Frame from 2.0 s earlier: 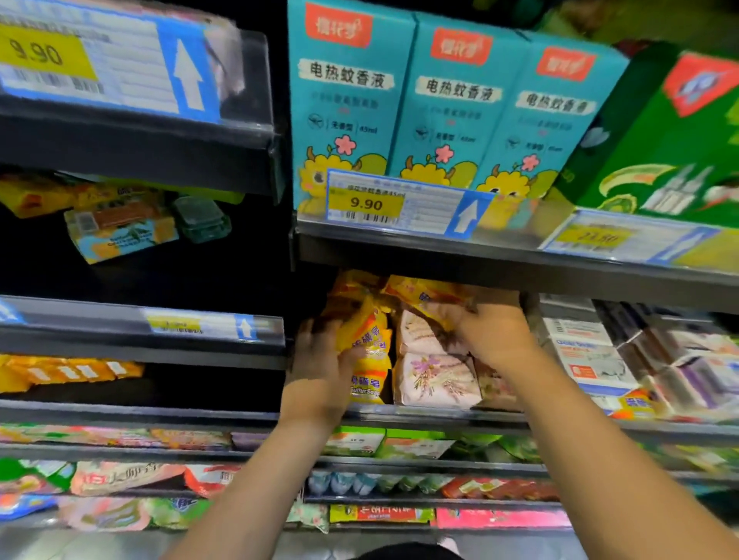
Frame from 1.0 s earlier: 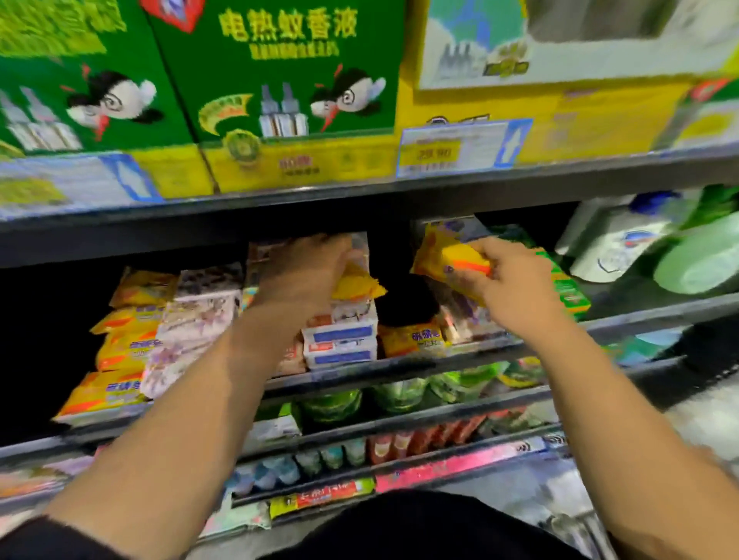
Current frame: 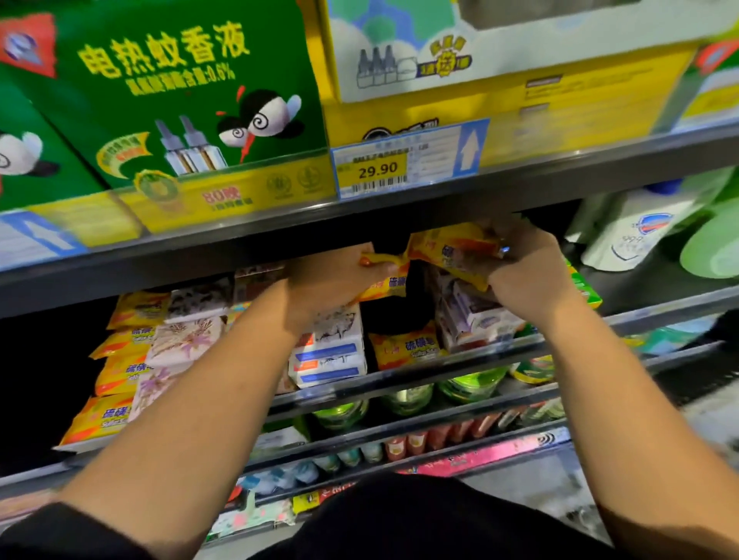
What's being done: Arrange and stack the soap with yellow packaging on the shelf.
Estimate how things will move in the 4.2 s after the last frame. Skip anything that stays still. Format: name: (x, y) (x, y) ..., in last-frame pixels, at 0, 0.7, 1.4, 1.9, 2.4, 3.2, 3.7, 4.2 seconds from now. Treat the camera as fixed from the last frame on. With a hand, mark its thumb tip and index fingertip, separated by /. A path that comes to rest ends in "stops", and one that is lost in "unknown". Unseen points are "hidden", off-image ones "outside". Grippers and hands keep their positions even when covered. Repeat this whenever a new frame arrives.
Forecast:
yellow sulfur soap packet: (383, 276) (398, 313) (398, 313) (398, 313) hidden hidden hidden hidden
yellow sulfur soap packet: (455, 251) (454, 249) (387, 288) (393, 287) hidden hidden hidden hidden
yellow sulfur soap packet: (140, 309) (140, 309) (140, 309) (140, 309) (140, 309) (140, 309) (188, 287) (150, 305)
left hand: (397, 260)/(375, 264) (380, 286)/(395, 272) (348, 281)/(342, 264) (349, 281)/(348, 258) (141, 345)/(149, 332) (134, 387)/(124, 353) unknown
right hand: (453, 258)/(463, 237) (449, 256)/(456, 226) (374, 280)/(393, 262) (388, 255)/(391, 260) (210, 283)/(219, 277) (138, 317)/(168, 283) (185, 291)/(205, 279) (151, 313)/(156, 285)

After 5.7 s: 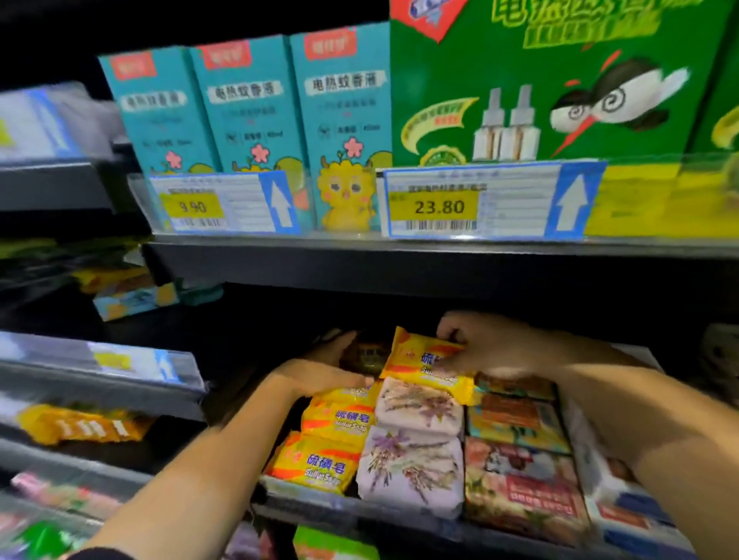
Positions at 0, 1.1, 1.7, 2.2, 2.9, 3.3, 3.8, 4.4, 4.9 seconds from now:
yellow sulfur soap packet: (430, 364) (430, 362) (421, 364) (612, 386) (738, 410) (714, 410) (717, 409) stops
yellow sulfur soap packet: (367, 353) (358, 367) (340, 388) (483, 370) (666, 388) (661, 396) (657, 392) (660, 389) (705, 363)
left hand: (382, 384)/(361, 326) (365, 376)/(365, 349) (348, 393)/(337, 369) (500, 370)/(490, 352) (685, 372)/(662, 346) (688, 418)/(663, 357) (681, 414)/(660, 356) (679, 412)/(673, 357) (705, 403)/(665, 326)
right hand: (428, 366)/(432, 343) (432, 372)/(436, 346) (429, 372)/(433, 357) (597, 405)/(612, 383) (708, 400)/(698, 383) (714, 449)/(687, 388) (679, 404)/(671, 386) (714, 376)/(673, 356) (734, 394)/(707, 358)

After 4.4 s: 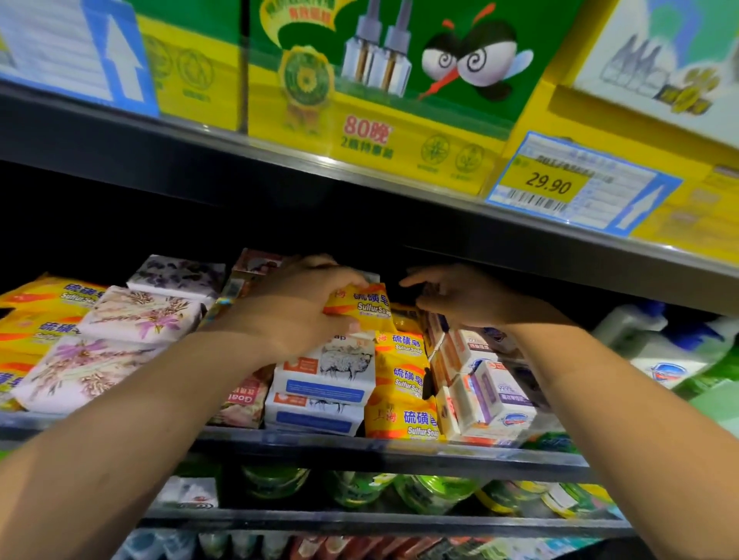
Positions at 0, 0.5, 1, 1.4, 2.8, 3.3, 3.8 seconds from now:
yellow sulfur soap packet: (359, 305) (405, 288) (398, 309) (400, 313) hidden hidden hidden
yellow sulfur soap packet: (54, 293) (54, 293) (54, 293) (54, 293) (54, 293) (75, 288) (63, 250)
left hand: (362, 322)/(375, 280) (385, 316)/(383, 256) (369, 319)/(362, 277) (306, 309)/(317, 286) outside/(34, 333) outside/(32, 352) (41, 327)/(54, 277)
right hand: (416, 300)/(399, 284) (414, 311)/(405, 284) (398, 308)/(396, 288) (391, 283)/(384, 281) (63, 269)/(80, 262) (88, 303)/(102, 269) (68, 250)/(98, 282)

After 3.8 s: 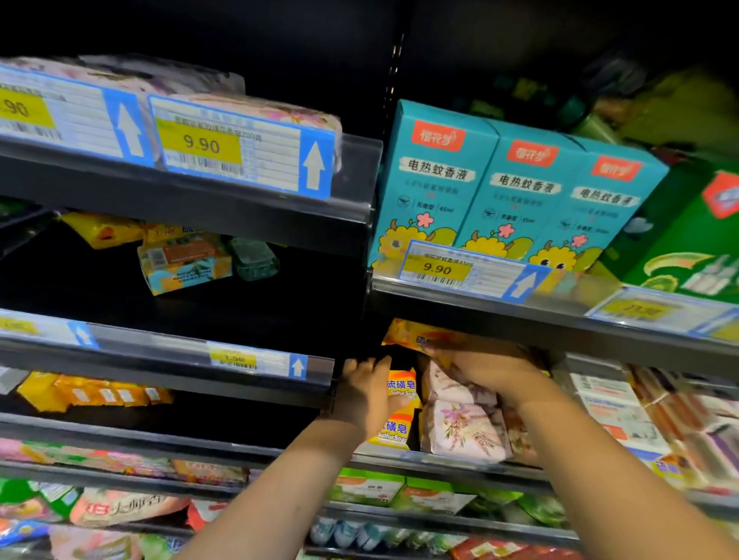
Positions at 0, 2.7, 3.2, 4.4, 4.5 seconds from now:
yellow sulfur soap packet: (420, 338) (702, 433) (650, 422) hidden hidden
yellow sulfur soap packet: (400, 389) (655, 395) (651, 390) hidden hidden
left hand: (406, 391)/(387, 348) (646, 382)/(618, 367) (635, 387)/(623, 358) (393, 414)/(369, 392) (391, 419)/(362, 400)
right hand: (436, 343)/(439, 360) (712, 438)/(711, 414) (659, 421)/(641, 414) (466, 384)/(452, 350) (452, 395)/(442, 366)

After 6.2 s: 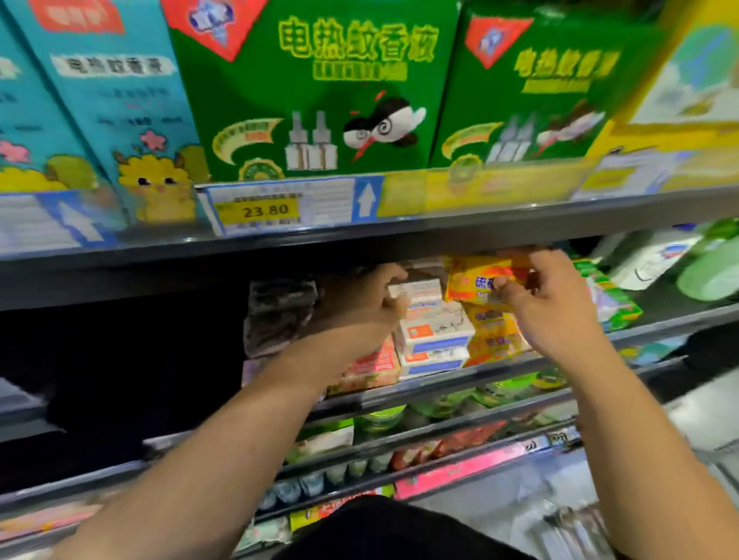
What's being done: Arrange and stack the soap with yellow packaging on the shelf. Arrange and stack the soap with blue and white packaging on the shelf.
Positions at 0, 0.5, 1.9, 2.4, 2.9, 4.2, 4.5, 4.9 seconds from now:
yellow sulfur soap packet: (482, 279) (505, 323) (494, 317) stops
white and lavender Safeguard soap box: (567, 303) (567, 303) (536, 313) (522, 313) (517, 333) (372, 435) (357, 433) (366, 422)
left hand: (400, 294)/(402, 276) (470, 294)/(455, 274) (515, 297)/(504, 271) (582, 322)/(545, 282) (597, 326)/(608, 283) (339, 498)/(332, 433) (312, 496)/(298, 447) (354, 521)/(316, 403)
right hand: (491, 281)/(507, 286) (506, 324)/(498, 303) (595, 319)/(602, 291) (606, 310)/(606, 293) (631, 343)/(622, 309) (402, 484)/(377, 435) (358, 540)/(357, 450) (399, 485)/(386, 405)

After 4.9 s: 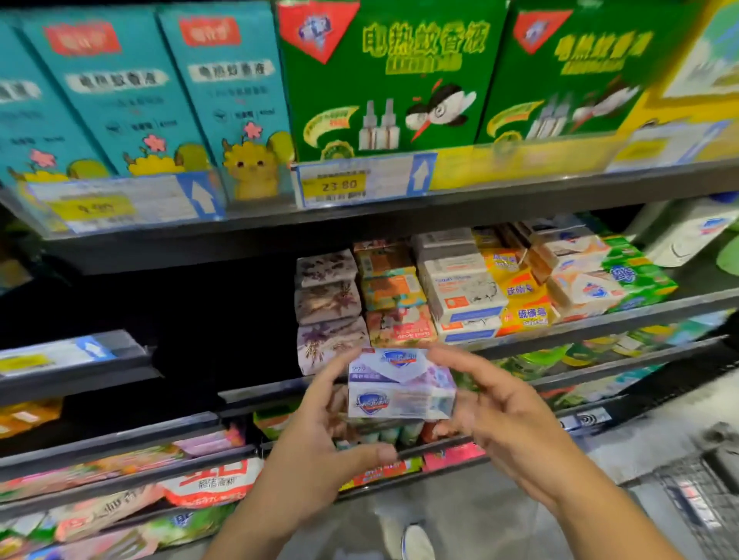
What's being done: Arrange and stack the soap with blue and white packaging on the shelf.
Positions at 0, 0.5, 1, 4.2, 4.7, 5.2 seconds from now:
white and lavender Safeguard soap box: (401, 386) (432, 324) (433, 340) (260, 356) (237, 362) (237, 362)
left hand: (403, 448)/(365, 356) (457, 353)/(436, 306) (510, 334)/(470, 271) (284, 348)/(282, 335) (336, 333)/(314, 308) (448, 277)/(438, 278)
right hand: (442, 416)/(426, 358) (490, 333)/(498, 278) (454, 377)/(448, 312) (405, 311)/(397, 275) (404, 293)/(400, 259) (538, 271)/(530, 262)

